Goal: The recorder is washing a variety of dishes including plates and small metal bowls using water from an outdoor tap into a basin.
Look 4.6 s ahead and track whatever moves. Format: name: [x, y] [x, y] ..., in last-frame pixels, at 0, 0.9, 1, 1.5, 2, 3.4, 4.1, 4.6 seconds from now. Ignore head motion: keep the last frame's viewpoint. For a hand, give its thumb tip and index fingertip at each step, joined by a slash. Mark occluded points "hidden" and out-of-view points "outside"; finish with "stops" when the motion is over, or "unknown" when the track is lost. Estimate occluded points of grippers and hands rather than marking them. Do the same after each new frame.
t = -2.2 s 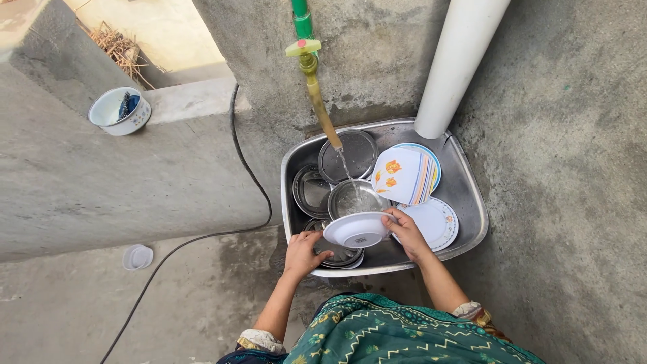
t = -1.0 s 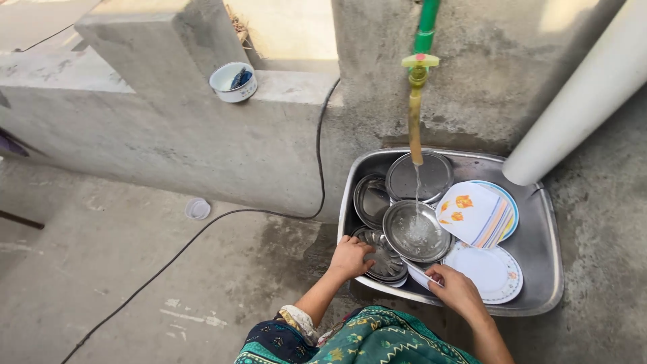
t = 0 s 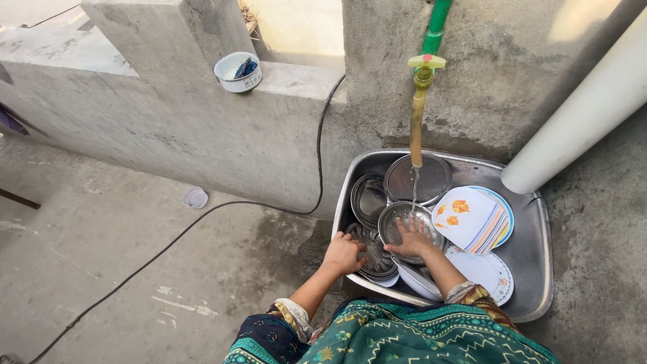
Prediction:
shiny deep steel plate: [410, 231] [410, 231] [410, 231] [410, 231] [410, 231] [406, 232] [397, 232] [410, 230]
left hand: [366, 262]/[362, 252] [367, 260]/[363, 252] [366, 258]/[364, 251] [374, 244]/[371, 232] [385, 202]/[383, 191] [378, 230]/[379, 229] [380, 221]/[377, 224] [379, 226]/[379, 230]
right hand: [384, 248]/[397, 220] [401, 250]/[403, 242] [413, 248]/[411, 242] [463, 245]/[461, 240] [456, 247]/[456, 244] [437, 255]/[437, 252] [437, 265]/[438, 262] [440, 256]/[434, 259]

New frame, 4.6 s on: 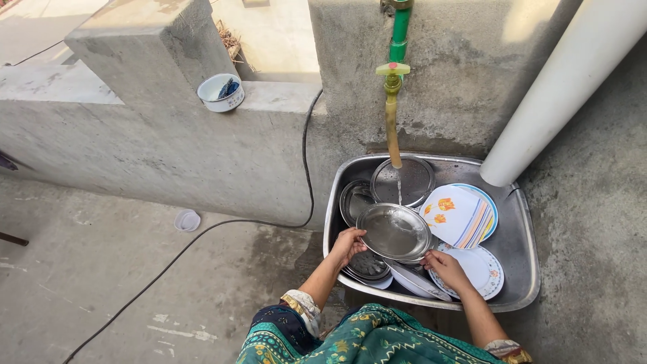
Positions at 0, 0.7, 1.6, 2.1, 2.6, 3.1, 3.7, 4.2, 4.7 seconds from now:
shiny deep steel plate: [393, 232] [404, 228] [402, 227] [402, 231] [409, 222] [410, 224] [412, 222] [408, 223] [424, 218]
left hand: [363, 230]/[364, 233] [381, 242]/[380, 241] [381, 244]/[368, 244] [381, 248]/[365, 250] [378, 236]/[376, 232] [374, 234]/[375, 227] [372, 233]/[373, 220] [363, 244]/[361, 232] [377, 248]/[374, 237]
right hand: [426, 255]/[420, 258] [426, 247]/[428, 242] [423, 247]/[429, 240] [426, 246]/[433, 236] [435, 240]/[437, 231] [438, 241]/[437, 233] [440, 241]/[442, 229] [437, 242]/[443, 225] [450, 241]/[453, 227]

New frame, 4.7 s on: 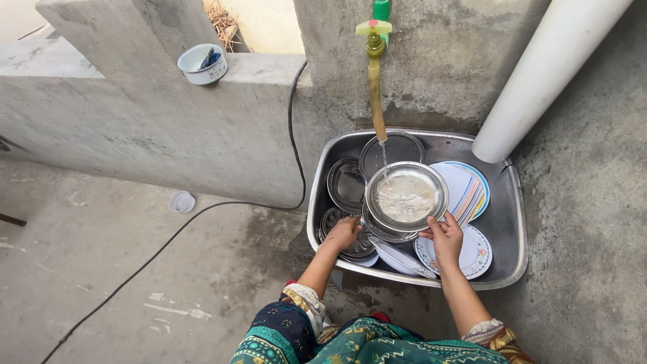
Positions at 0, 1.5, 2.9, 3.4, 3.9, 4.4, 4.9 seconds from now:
shiny deep steel plate: [406, 196] [390, 210] [391, 203] [386, 200] [381, 202] [386, 205] [384, 198]
right hand: [429, 218]/[433, 205] [422, 222]/[418, 218] [420, 220]/[418, 211] [414, 212]/[409, 212] [409, 215]/[406, 215] [418, 218]/[414, 214] [413, 210]/[409, 210]

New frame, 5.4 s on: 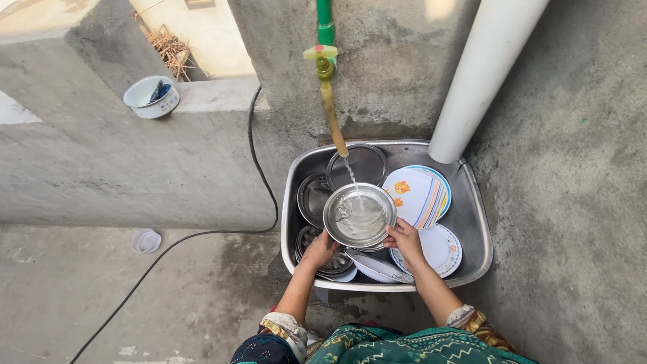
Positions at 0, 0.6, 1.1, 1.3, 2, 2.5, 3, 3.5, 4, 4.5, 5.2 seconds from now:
shiny deep steel plate: [360, 214] [368, 207] [364, 210] [370, 209] [365, 208] [374, 206] [369, 209] [359, 208] [363, 207] [366, 207] [348, 211]
left hand: [338, 245]/[331, 224] [339, 244]/[332, 221] [330, 239]/[322, 221] [329, 240]/[323, 221] [329, 248]/[322, 231] [328, 244]/[324, 228] [325, 246]/[322, 228] [325, 248]/[323, 232] [324, 241]/[324, 228] [324, 237]/[325, 224] [319, 238]/[313, 216]
right hand: [387, 227]/[384, 220] [394, 225]/[393, 215] [392, 226]/[392, 214] [396, 225]/[395, 215] [393, 225]/[395, 210] [400, 223]/[401, 211] [392, 225]/[397, 209] [385, 224]/[388, 208] [390, 224]/[392, 211] [391, 224]/[393, 212] [371, 214]/[370, 204]

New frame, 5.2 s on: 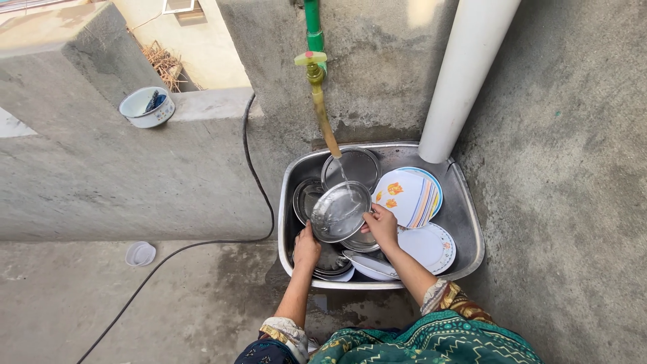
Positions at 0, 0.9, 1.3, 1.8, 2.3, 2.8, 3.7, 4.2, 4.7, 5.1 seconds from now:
shiny deep steel plate: [341, 211] [341, 207] [344, 211] [345, 209] [344, 212] [344, 209] [343, 214] [339, 221] [337, 212] [356, 194]
left hand: [313, 240]/[307, 219] [321, 237]/[316, 218] [322, 236]/[318, 220] [324, 240]/[322, 220] [327, 240]/[323, 224] [328, 240]/[322, 217] [323, 234]/[313, 219] [316, 232]/[315, 231] [313, 228]/[311, 223] [330, 203]/[323, 187]
right hand: [364, 214]/[362, 204] [370, 219]/[369, 208] [371, 219]/[369, 216] [373, 219]/[371, 211] [368, 221]/[372, 212] [369, 222]/[374, 211] [369, 224]/[371, 213] [367, 227]/[369, 215] [381, 234]/[384, 224] [382, 236]/[383, 226]

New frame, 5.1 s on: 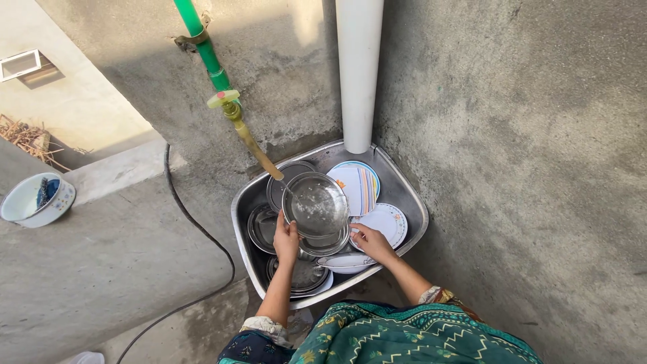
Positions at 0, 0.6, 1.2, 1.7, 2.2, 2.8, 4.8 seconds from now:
shiny deep steel plate: [314, 205] [302, 212] [303, 230] [309, 234] [319, 235] [321, 235] [321, 228]
left hand: [294, 223]/[281, 210] [285, 231]/[277, 223] [281, 243]/[273, 236] [288, 244]/[280, 235] [297, 245]/[289, 239] [307, 255]/[289, 243] [313, 259]/[322, 240]

